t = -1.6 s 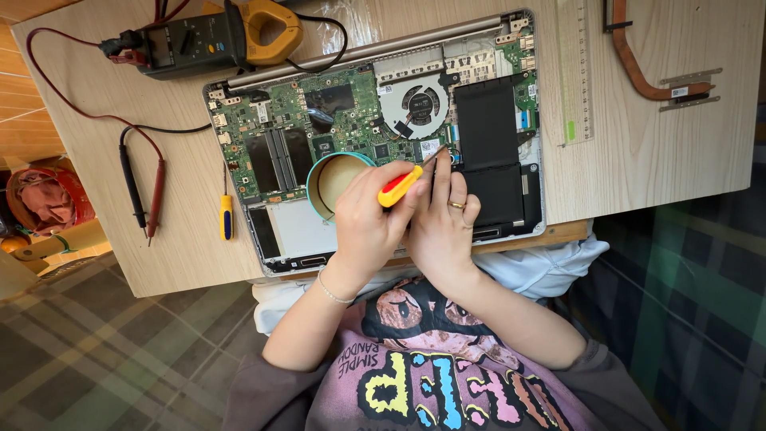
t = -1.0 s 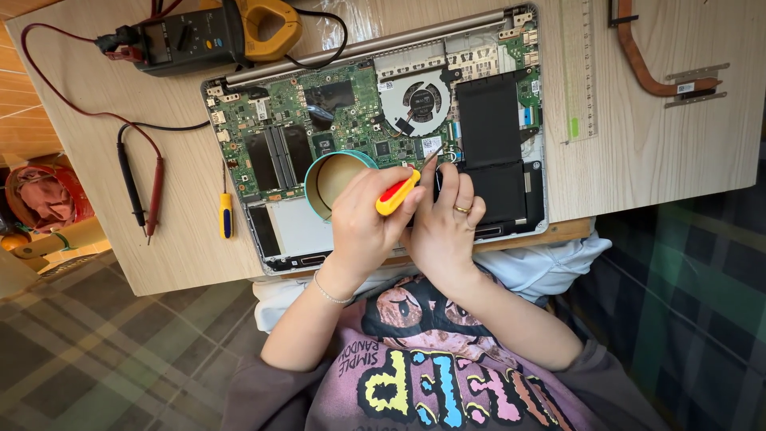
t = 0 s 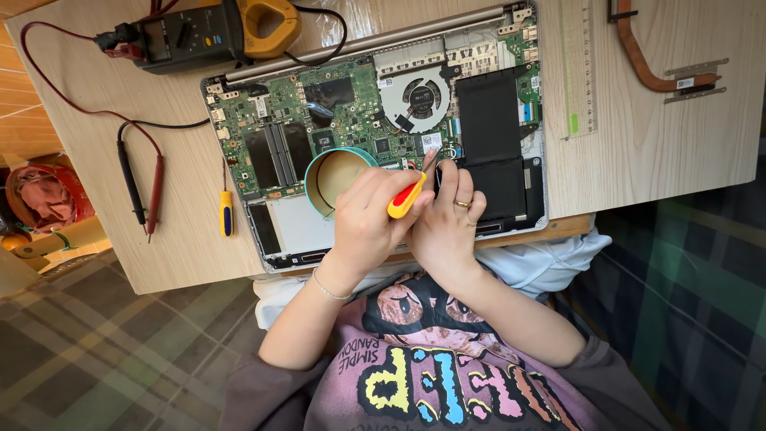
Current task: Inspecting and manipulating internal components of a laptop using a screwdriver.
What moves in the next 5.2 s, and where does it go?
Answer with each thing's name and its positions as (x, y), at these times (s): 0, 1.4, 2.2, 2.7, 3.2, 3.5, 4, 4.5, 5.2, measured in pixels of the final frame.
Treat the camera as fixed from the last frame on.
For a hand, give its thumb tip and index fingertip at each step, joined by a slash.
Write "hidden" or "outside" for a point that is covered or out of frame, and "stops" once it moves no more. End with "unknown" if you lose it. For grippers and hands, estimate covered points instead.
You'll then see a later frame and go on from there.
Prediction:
left hand: (432, 196)/(416, 176) (461, 158)/(458, 147) (470, 171)/(465, 157) (473, 166)/(467, 153) (463, 151)/(454, 142) (471, 151)/(467, 135) (459, 159)/(453, 147) (456, 171)/(456, 159) (471, 200)/(480, 176)
right hand: (417, 199)/(436, 155) (401, 208)/(420, 176) (400, 204)/(413, 170) (403, 207)/(415, 181) (403, 207)/(418, 182) (400, 207)/(415, 176) (401, 204)/(419, 176) (392, 207)/(422, 171) (396, 205)/(413, 168)

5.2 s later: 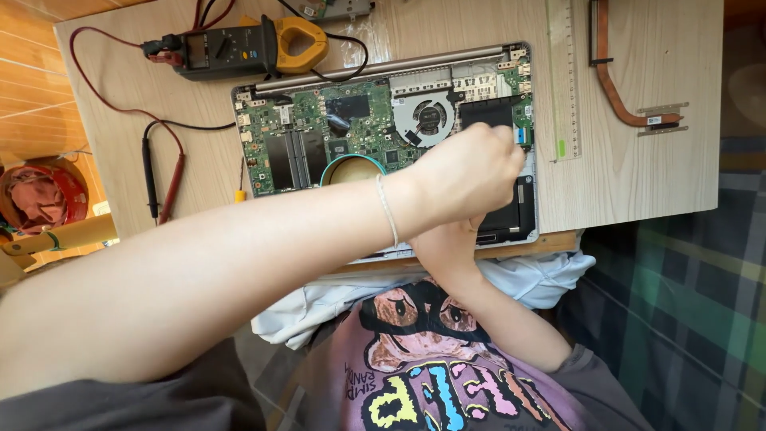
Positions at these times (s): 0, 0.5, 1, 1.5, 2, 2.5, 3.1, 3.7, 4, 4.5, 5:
yellow and red screwdriver: hidden hidden hidden hidden hidden hidden (389, 166) (256, 234) (252, 226) (254, 219) (253, 218)
left hand: (470, 209)/(478, 189) (462, 151)/(457, 149) (463, 166)/(465, 154) (455, 181)/(454, 180) (464, 162)/(463, 153) (452, 182)/(448, 181) (375, 174)/(387, 147) (268, 230)/(263, 222) (258, 224)/(259, 213) (262, 217)/(262, 208) (260, 216)/(260, 207)
right hand: (400, 214)/(417, 182) (394, 218)/(431, 186) (396, 217)/(431, 188) (394, 220)/(429, 191) (394, 215)/(431, 193) (396, 221)/(435, 193) (394, 218)/(437, 169) (435, 177)/(445, 153) (436, 178)/(440, 154) (440, 166)/(444, 146) (443, 164)/(443, 146)

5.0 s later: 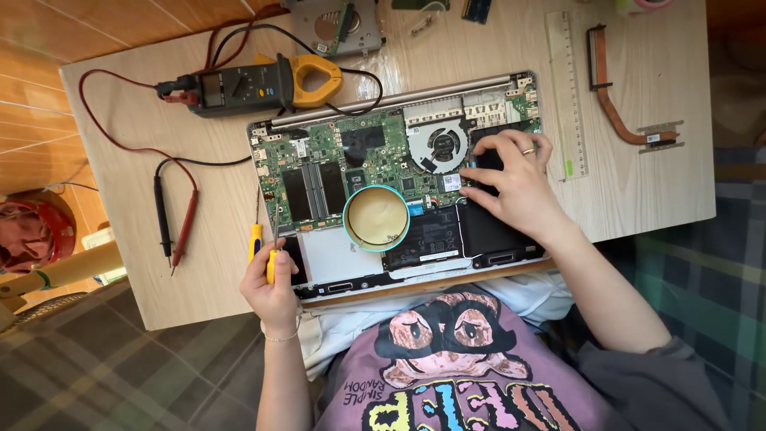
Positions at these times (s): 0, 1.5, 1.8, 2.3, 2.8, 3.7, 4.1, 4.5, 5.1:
yellow and red screwdriver: (274, 255) (276, 254) (335, 235) (458, 188) hidden hidden (263, 217) (246, 286) (255, 276)
round teal tin: (376, 218) (376, 218) (376, 218) (376, 218) (376, 218) (376, 218) (376, 218) (369, 221) (415, 81)
left hand: (282, 252)/(279, 242) (288, 252)/(286, 241) (344, 244)/(331, 212) (458, 195)/(441, 191) (459, 209)/(455, 194) (486, 213)/(477, 206) (279, 217)/(258, 195) (253, 279)/(242, 274) (261, 267)/(254, 265)
right hand: (465, 193)/(465, 176) (459, 199)/(465, 194) (447, 221)/(466, 186) (457, 214)/(464, 188) (459, 214)/(465, 189) (445, 224)/(463, 193) (448, 217)/(461, 183) (372, 260)/(385, 182) (402, 127)/(443, 15)

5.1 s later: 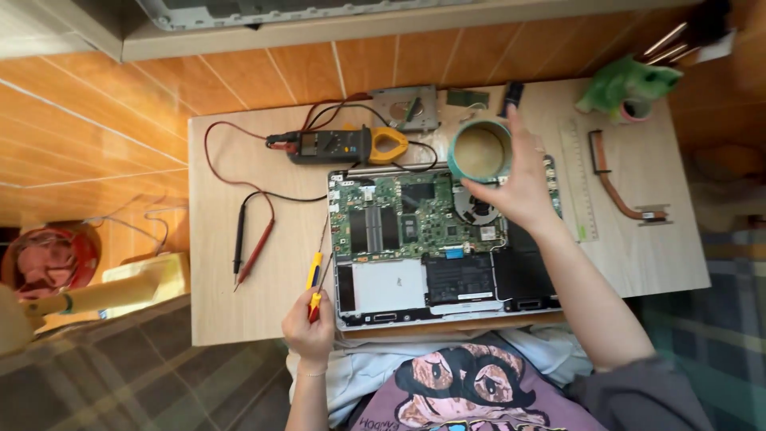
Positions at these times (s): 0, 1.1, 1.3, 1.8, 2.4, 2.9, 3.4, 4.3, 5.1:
yellow and red screwdriver: (316, 299) (306, 300) (304, 302) (326, 303) (312, 315) (275, 290) (283, 284) stops
round teal tin: (481, 151) (449, 128) stops
copper heat pipe heatsink: (612, 193) (612, 193) (612, 193) (612, 193) (612, 193) (602, 189) (612, 188) (474, 256) (423, 202)
left hand: (323, 291)/(316, 289) (314, 292)/(313, 286) (314, 293)/(316, 285) (337, 297)/(339, 289) (323, 307)/(328, 301) (283, 291)/(275, 282) (289, 285)/(280, 275) (440, 298)/(437, 282) (399, 234)/(394, 220)
right hand: (468, 183)/(513, 108) (528, 211)/(568, 166) (574, 252)/(608, 222) (558, 275)/(578, 249) (541, 279)/(566, 251) (614, 208)/(626, 197) (622, 208)/(631, 208) (474, 273)/(460, 266) (520, 197)/(518, 184)

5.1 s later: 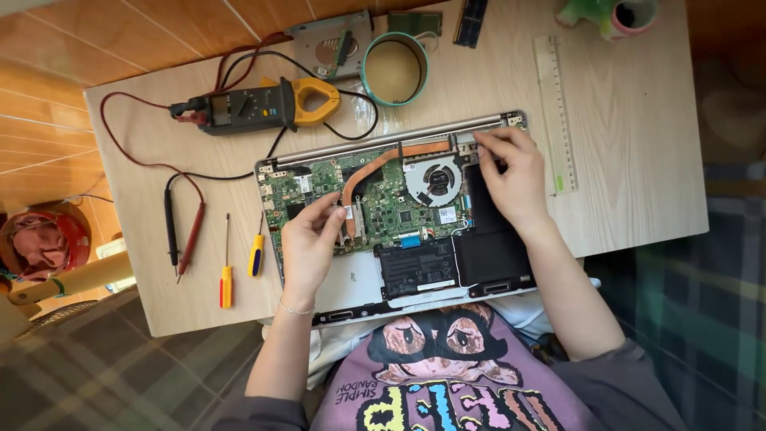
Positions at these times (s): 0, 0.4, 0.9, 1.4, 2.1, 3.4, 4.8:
copper heat pipe heatsink: (377, 163) (378, 159) (379, 161) (380, 161) (369, 168) (367, 178) (369, 179)
left hand: (342, 212)/(337, 194) (348, 210)/(340, 193) (347, 212)/(345, 197) (354, 209)/(345, 193) (386, 259)/(373, 229) (381, 270)/(360, 235) (373, 266)/(359, 239)
right hand: (482, 151)/(478, 135) (466, 157)/(461, 143) (465, 157)/(461, 142) (454, 163)/(452, 142) (412, 211)/(414, 155) (409, 218)/(412, 158) (410, 226)/(413, 161)

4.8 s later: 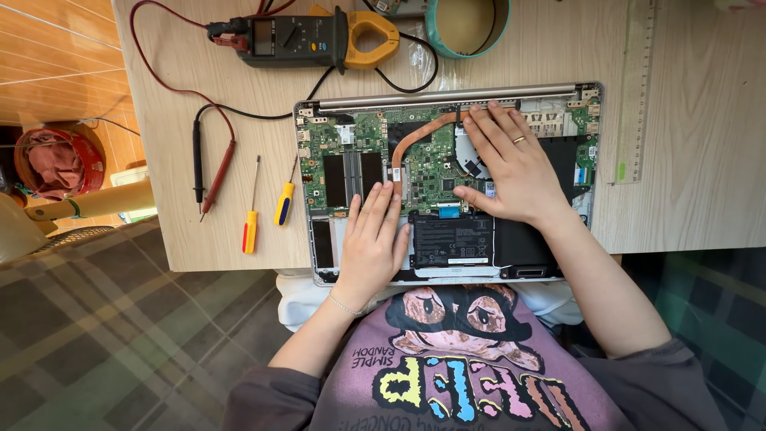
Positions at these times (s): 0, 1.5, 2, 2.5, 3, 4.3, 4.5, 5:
copper heat pipe heatsink: (423, 131) (421, 134) (420, 134) (420, 133) (419, 132) (424, 130) (424, 130) (449, 114)
left hand: (406, 226)/(396, 196) (402, 228)/(396, 195) (394, 225)/(395, 194) (388, 225)/(394, 193) (389, 225)/(394, 192) (392, 223)/(395, 189) (393, 223)/(396, 191) (443, 79)/(457, 44)
right hand: (453, 190)/(469, 118) (453, 188)/(469, 119) (453, 189)/(468, 120) (453, 189)/(468, 118) (452, 189)/(468, 119) (407, 174)/(469, 112) (403, 176)/(469, 112) (402, 180)/(469, 109)

